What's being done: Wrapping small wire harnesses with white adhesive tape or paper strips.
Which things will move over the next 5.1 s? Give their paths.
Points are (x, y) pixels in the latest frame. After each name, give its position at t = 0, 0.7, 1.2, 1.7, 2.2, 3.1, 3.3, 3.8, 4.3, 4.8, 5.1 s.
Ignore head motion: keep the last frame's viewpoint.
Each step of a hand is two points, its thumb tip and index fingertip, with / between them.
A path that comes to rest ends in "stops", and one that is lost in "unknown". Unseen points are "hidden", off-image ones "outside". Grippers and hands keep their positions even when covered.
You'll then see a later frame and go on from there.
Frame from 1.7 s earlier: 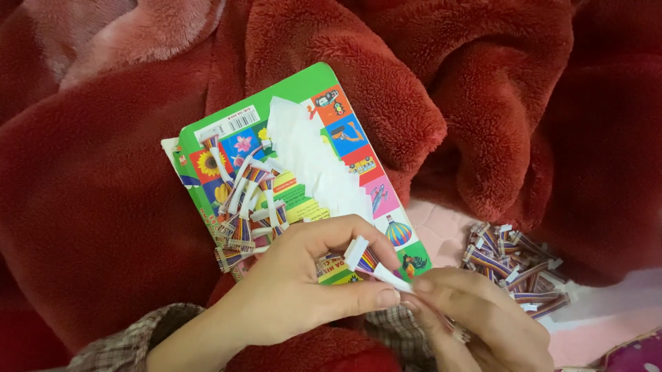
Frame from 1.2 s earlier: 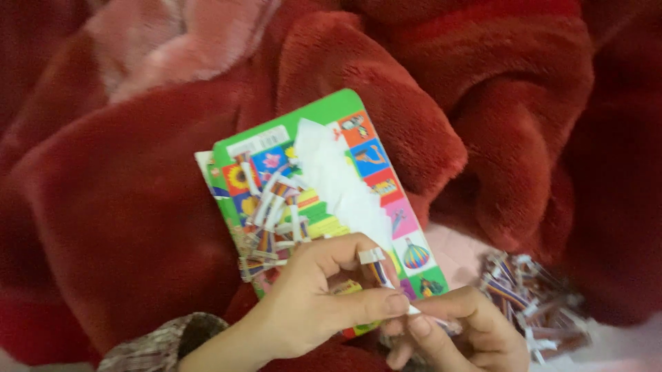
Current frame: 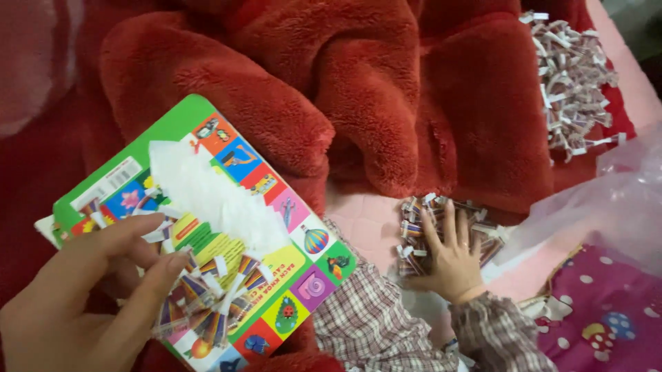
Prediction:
multicolored wire harness with white connectors: hidden hidden hidden hidden (305, 303) (305, 286) (312, 288) (273, 277) (280, 325) (340, 219) (342, 219)
small pile of unwrapped wire harnesses: (447, 238) (405, 240) (399, 238) (397, 228) stops
left hand: (178, 268)/(154, 229) (179, 276)/(165, 238) (191, 276)/(183, 242) (209, 286)/(205, 254) (277, 326)/(286, 304) (282, 287)/(290, 259) (293, 278)/(314, 242) (250, 257)/(260, 195) (256, 343)/(256, 340) (238, 224)/(231, 220) (249, 236)/(244, 227)
right hand: (404, 284)/(424, 211) (396, 254)/(412, 222) (415, 238)/(428, 221) (389, 235)/(392, 230) (325, 327)/(310, 309) (392, 227)/(385, 230) (351, 268)/(324, 252) (296, 301)/(268, 305) (307, 317)/(296, 323) (345, 235)/(331, 230) (345, 236)/(338, 227)

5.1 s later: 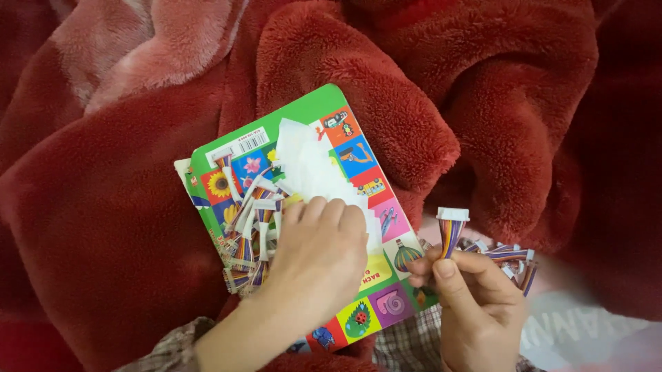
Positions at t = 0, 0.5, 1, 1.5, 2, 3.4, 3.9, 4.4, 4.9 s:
multicolored wire harness with white connectors: (448, 251) (459, 252) (453, 252) (448, 253) (450, 262) (418, 260) (405, 266) (413, 279) (401, 299)
white adhesive tape piece: hidden hidden hidden hidden hidden (382, 283) (391, 273) (395, 253) (403, 291)
left hand: (353, 238)/(350, 228) (327, 209)/(325, 204) (343, 228)/(341, 221) (352, 230)/(346, 224) (352, 233)/(347, 221) (367, 292)/(363, 294) (395, 282)/(376, 290) (357, 259)/(362, 299) (372, 317)/(374, 307)
right hand: (447, 270)/(440, 258) (458, 270)/(446, 258) (453, 271)/(444, 260) (449, 269)/(437, 259) (448, 280)/(447, 268) (430, 287)/(415, 267) (422, 306)/(403, 273) (415, 304)/(420, 292) (406, 323)/(412, 312)

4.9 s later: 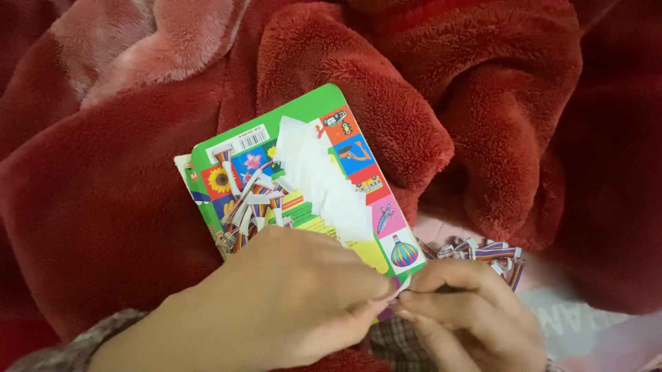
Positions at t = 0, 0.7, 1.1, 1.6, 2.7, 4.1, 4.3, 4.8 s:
multicolored wire harness with white connectors: (399, 293) (402, 305) (392, 300) (378, 296) hidden hidden hidden hidden
multicolored wire harness with white connectors: hidden hidden hidden hidden hidden (386, 289) (370, 288) (370, 345)
white adhesive tape piece: (401, 286) (389, 309) (381, 297) (376, 296) hidden hidden hidden hidden
left hand: (373, 311)/(375, 300) (373, 323)/(373, 308) (371, 297)/(361, 289) (372, 290)/(367, 294) (322, 283)/(307, 301) (368, 277)/(391, 234) (356, 267)/(378, 237) (365, 365)/(335, 358)
right hand: (403, 318)/(409, 307) (410, 313)/(398, 306) (396, 322)/(389, 299) (398, 306)/(383, 286) (427, 292)/(408, 287) (397, 299)/(360, 307) (375, 316)/(350, 313) (375, 352)/outside

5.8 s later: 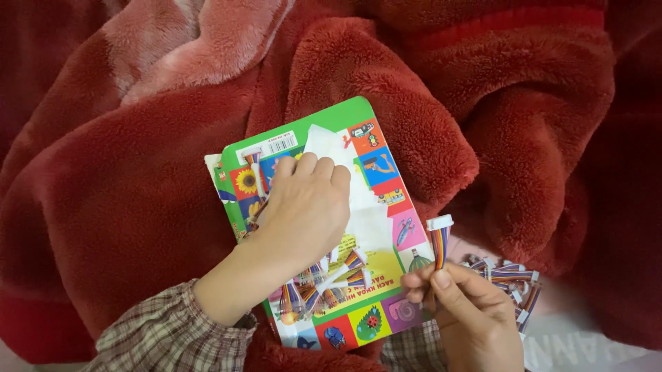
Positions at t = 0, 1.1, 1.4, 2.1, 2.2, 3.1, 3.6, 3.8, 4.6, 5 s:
multicolored wire harness with white connectors: (439, 260) (433, 262) (425, 268) (423, 268) (424, 268) (423, 267) (430, 266) (443, 269) (414, 264) (411, 266)
white adhesive tape piece: hidden hidden hidden hidden hidden hidden (377, 228) (392, 256) (401, 291) (395, 280)
left hand: (341, 194)/(337, 185) (346, 202)/(341, 198) (340, 200)/(327, 190) (355, 222)/(352, 212) (354, 221)/(352, 221) (361, 222)/(360, 222) (369, 243)/(371, 234) (380, 275)/(379, 264) (396, 296)/(389, 287) (409, 285)/(388, 279)
right hand: (444, 279)/(424, 271) (439, 282)/(421, 273) (426, 288)/(413, 273) (426, 287)/(412, 274) (427, 286)/(412, 274) (425, 285)/(410, 273) (434, 284)/(416, 277) (447, 289)/(424, 284) (421, 290)/(409, 269) (413, 298)/(407, 270)

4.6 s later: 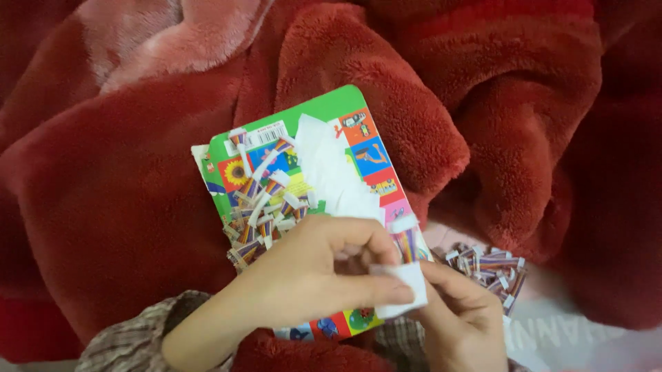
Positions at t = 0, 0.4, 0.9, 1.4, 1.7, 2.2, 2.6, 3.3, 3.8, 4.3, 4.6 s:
multicolored wire harness with white connectors: (410, 260) (408, 263) (410, 263) (409, 255) (402, 266) (388, 299) (387, 305) (415, 311) (398, 298) (403, 290) (386, 293)
white adhesive tape piece: (399, 288) (392, 277) (396, 272) (392, 260) (398, 268) (378, 271) (394, 304) (415, 311) (394, 298) (403, 290) (383, 293)
left hand: (394, 293)/(388, 285) (407, 282)/(386, 276) (413, 278)/(388, 276) (414, 278)/(399, 264) (401, 253)/(386, 239) (348, 296)/(365, 298) (369, 316)/(371, 313) (390, 336)/(392, 319) (379, 294)/(374, 296) (387, 300)/(396, 286) (382, 295)/(369, 295)
right hand: (416, 286)/(405, 265) (408, 295)/(402, 267) (415, 297)/(399, 270) (417, 288)/(413, 271) (418, 301)/(419, 286) (393, 322)/(396, 311) (393, 325)/(396, 323) (425, 320)/(410, 305) (399, 314)/(402, 296) (409, 313)/(408, 296) (400, 306)/(396, 287)

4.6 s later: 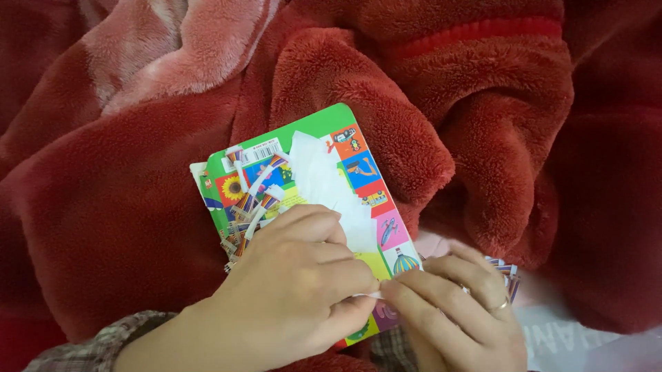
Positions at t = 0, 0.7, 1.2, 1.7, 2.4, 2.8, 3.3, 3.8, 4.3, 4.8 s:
multicolored wire harness with white connectors: (376, 295) (371, 312) (298, 281) (283, 278) hidden hidden hidden hidden hidden hidden
multicolored wire harness with white connectors: hidden hidden hidden hidden (375, 298) (372, 333) (402, 267) stops
white adhesive tape piece: (373, 295) (371, 312) (298, 281) (283, 278) hidden hidden hidden hidden hidden hidden
left hand: (372, 296)/(358, 296) (389, 336)/(380, 303) (305, 289)/(293, 311) (286, 262)/(271, 279) (359, 282)/(377, 252) (366, 360)/(369, 341) (297, 195)/(300, 192) (314, 192)/(309, 185) (311, 189)/(307, 192) (318, 196)/(315, 187)
right hand: (391, 307)/(387, 289) (384, 329)/(374, 314) (468, 290)/(464, 284) (469, 292)/(469, 283) (390, 309)/(366, 306) (378, 353)/(369, 366) (411, 280)/(394, 281) (409, 281)/(390, 282) stops

